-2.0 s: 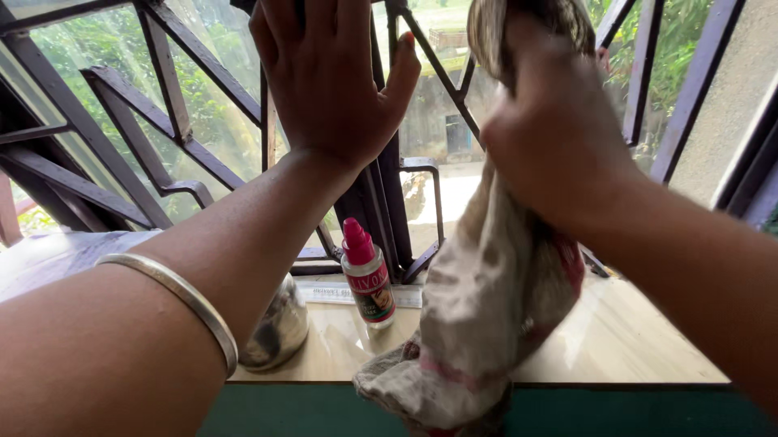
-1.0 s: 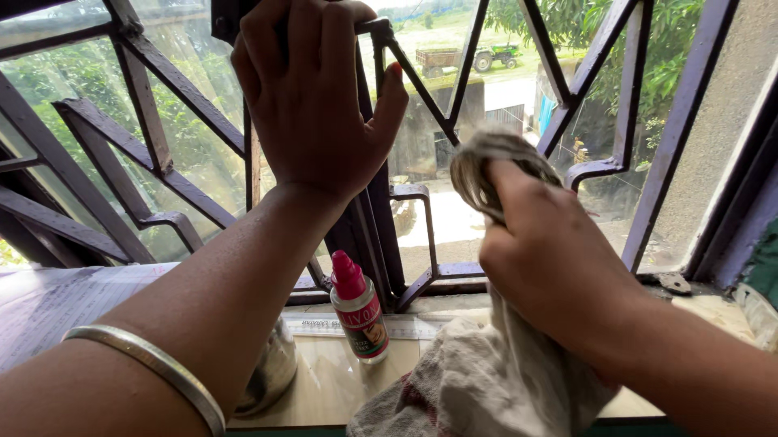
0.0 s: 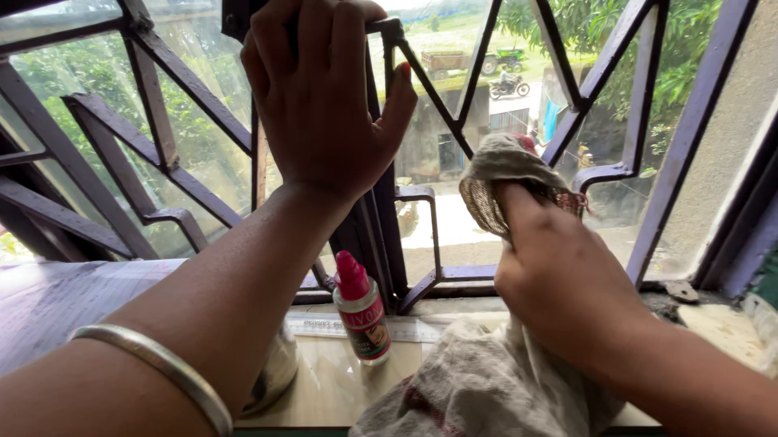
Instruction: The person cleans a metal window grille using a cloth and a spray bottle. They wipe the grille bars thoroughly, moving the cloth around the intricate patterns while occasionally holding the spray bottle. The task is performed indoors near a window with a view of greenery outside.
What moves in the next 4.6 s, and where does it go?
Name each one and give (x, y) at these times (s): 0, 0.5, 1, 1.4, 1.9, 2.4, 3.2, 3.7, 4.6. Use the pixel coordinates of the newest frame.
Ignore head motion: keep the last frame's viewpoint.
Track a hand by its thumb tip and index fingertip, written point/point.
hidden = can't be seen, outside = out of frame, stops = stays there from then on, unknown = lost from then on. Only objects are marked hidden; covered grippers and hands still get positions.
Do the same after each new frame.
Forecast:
beige cloth with red stripes: (517, 352) (516, 355) (514, 352) (515, 334) (515, 338) (532, 310) (543, 333) (544, 351) (529, 308)
right hand: (510, 238)/(493, 189) (504, 240)/(489, 210) (522, 248)/(501, 210) (520, 233)/(512, 188) (531, 228)/(508, 187) (528, 206)/(524, 178) (527, 209)/(515, 161) (534, 247)/(510, 223) (533, 200)/(523, 191)

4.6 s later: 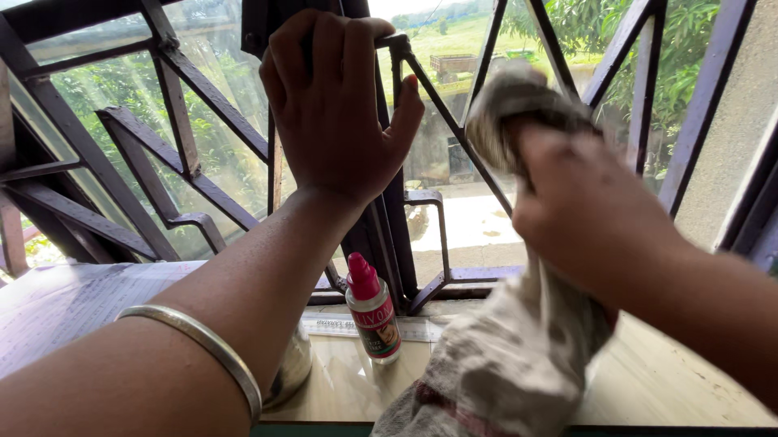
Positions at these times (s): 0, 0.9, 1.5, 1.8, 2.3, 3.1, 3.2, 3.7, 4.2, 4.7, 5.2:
beige cloth with red stripes: (535, 310) (542, 308) (531, 284) (507, 351) (509, 327) (528, 312) (515, 289) (522, 340) (542, 281) (493, 293) (494, 238)
left hand: (393, 88)/(379, 42) (402, 85)/(381, 41) (400, 83)/(365, 15) (405, 83)/(364, 13) (404, 84)/(368, 23) (399, 87)/(382, 36) (401, 87)/(383, 39) (403, 85)/(385, 42) (402, 81)/(376, 25) (414, 83)/(375, 29) (394, 85)/(372, 33)
right hand: (538, 205)/(529, 196) (531, 186)/(516, 152) (522, 142)/(500, 102) (512, 234)/(502, 203) (511, 207)/(503, 179) (518, 197)/(525, 163) (511, 163)/(509, 121) (515, 224)/(514, 201) (531, 135)/(516, 113) (451, 148)/(435, 72) (438, 75)/(439, 75)

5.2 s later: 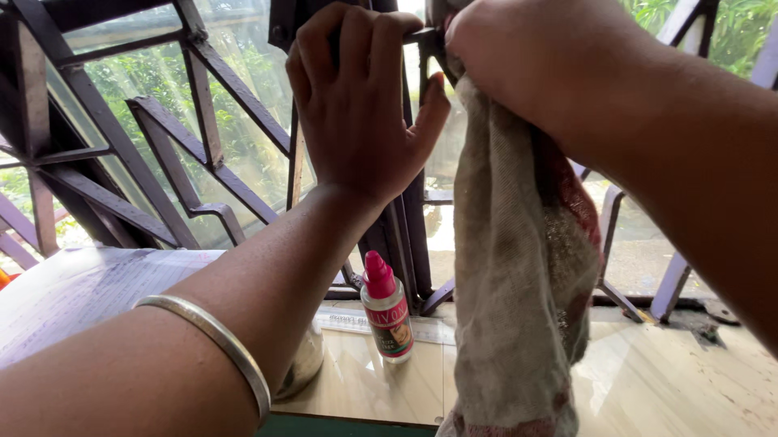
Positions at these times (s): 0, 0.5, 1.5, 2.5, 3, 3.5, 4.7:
beige cloth with red stripes: (517, 243) (519, 204) (494, 189) (523, 224) (523, 226) (514, 229) (527, 241)
left hand: (421, 86)/(403, 34) (427, 105)/(395, 25) (421, 105)/(378, 36) (422, 100)/(380, 47) (421, 107)/(381, 43) stops
right hand: (466, 76)/(467, 76) (463, 35)/(468, 55) (458, 35)/(441, 78) (471, 76)/(480, 72) (506, 97)/(505, 100) (508, 93)/(499, 90) (529, 101)/(530, 97)

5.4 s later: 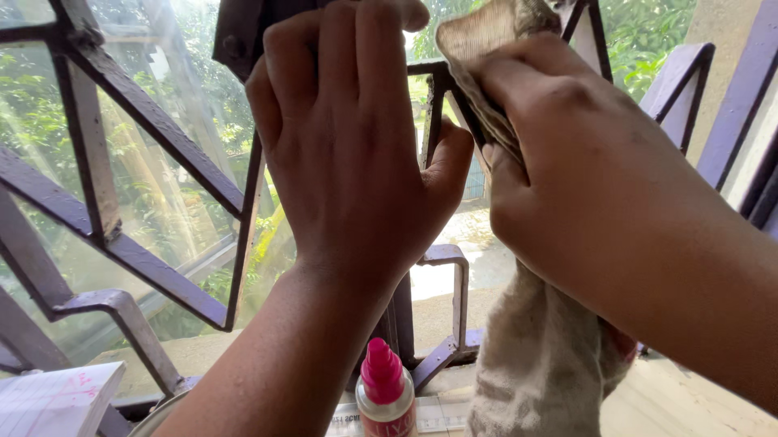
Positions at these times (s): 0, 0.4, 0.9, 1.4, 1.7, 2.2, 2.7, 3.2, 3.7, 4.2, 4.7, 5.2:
beige cloth with red stripes: (547, 310) (612, 292) (596, 344) (573, 391) (555, 346) (590, 415) (581, 364) (561, 355) (542, 325) (564, 329) (541, 307) (590, 324)
left hand: (423, 134)/(400, 31) (423, 126)/(413, 50) (432, 135)/(423, 40) (431, 160)/(433, 46) (433, 140)/(434, 38) (420, 158)/(409, 43) (432, 148)/(420, 24) (436, 147)/(416, 26) (428, 157)/(409, 32) (446, 143)/(415, 15) (457, 120)/(423, 14) (456, 144)/(423, 26)
right hand: (494, 142)/(462, 54) (594, 141)/(564, 106) (610, 137)/(607, 68) (535, 235)/(484, 191) (566, 165)/(536, 161) (534, 256)/(495, 242) (550, 105)/(488, 56) (445, 153)/(454, 148) (465, 103)/(416, 103) (469, 102)/(463, 113) (458, 54)/(430, 63) (561, 60)/(501, 41)

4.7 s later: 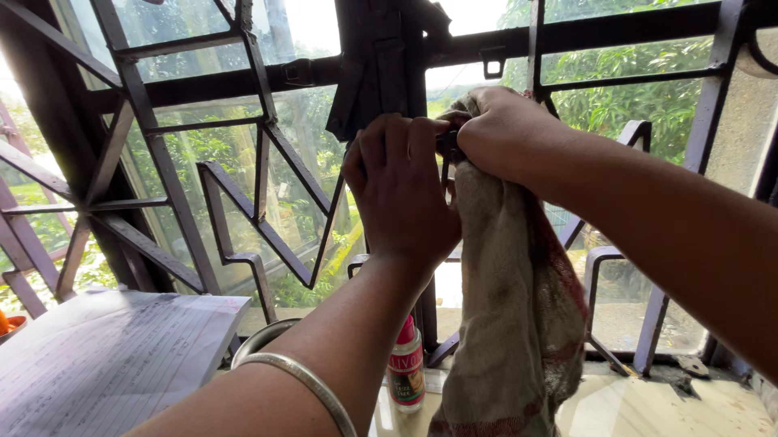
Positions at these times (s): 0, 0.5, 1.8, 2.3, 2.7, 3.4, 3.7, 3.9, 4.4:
beige cloth with red stripes: (511, 285) (522, 288) (726, 335) outside outside (770, 235) outside outside (773, 187)
left hand: (457, 173)/(438, 127) (460, 184)/(440, 130) (476, 176)/(459, 131) (606, 93)/(510, 84) (595, 95)/(499, 81) (581, 100)/(526, 101) (568, 112)/(524, 100) (567, 115)/(525, 97) (573, 118)/(529, 92)
right hand: (466, 136)/(455, 136) (509, 148)/(482, 135) (742, 167)/(713, 175) outside/(773, 24) (770, 82)/(758, 65) (765, 71)/(731, 66) outside/(766, 9) outside/(744, 8) outside

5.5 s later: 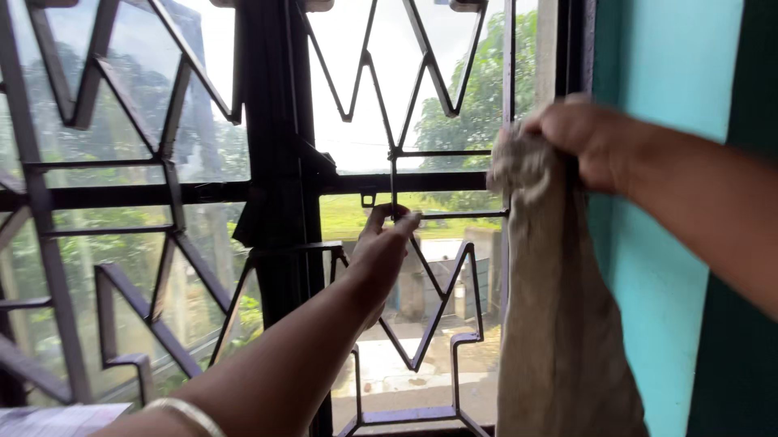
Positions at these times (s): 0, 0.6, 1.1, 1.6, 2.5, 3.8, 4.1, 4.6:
beige cloth with red stripes: (557, 285) (569, 253) (565, 264) (566, 262) (571, 264) (445, 244) (427, 240) (434, 233)
left hand: (415, 222)/(410, 216) (398, 206)/(412, 217) (393, 202)/(410, 212) (391, 201)/(401, 210) (391, 204)/(398, 213) (387, 207)/(393, 208) stops
right hand: (522, 125)/(508, 135) (547, 77)/(539, 78) (542, 133)/(531, 114) (553, 128)/(541, 118) (540, 133)/(541, 115) (374, 68)/(390, 39) (389, 105)/(385, 74) (337, 52)/(363, 55)

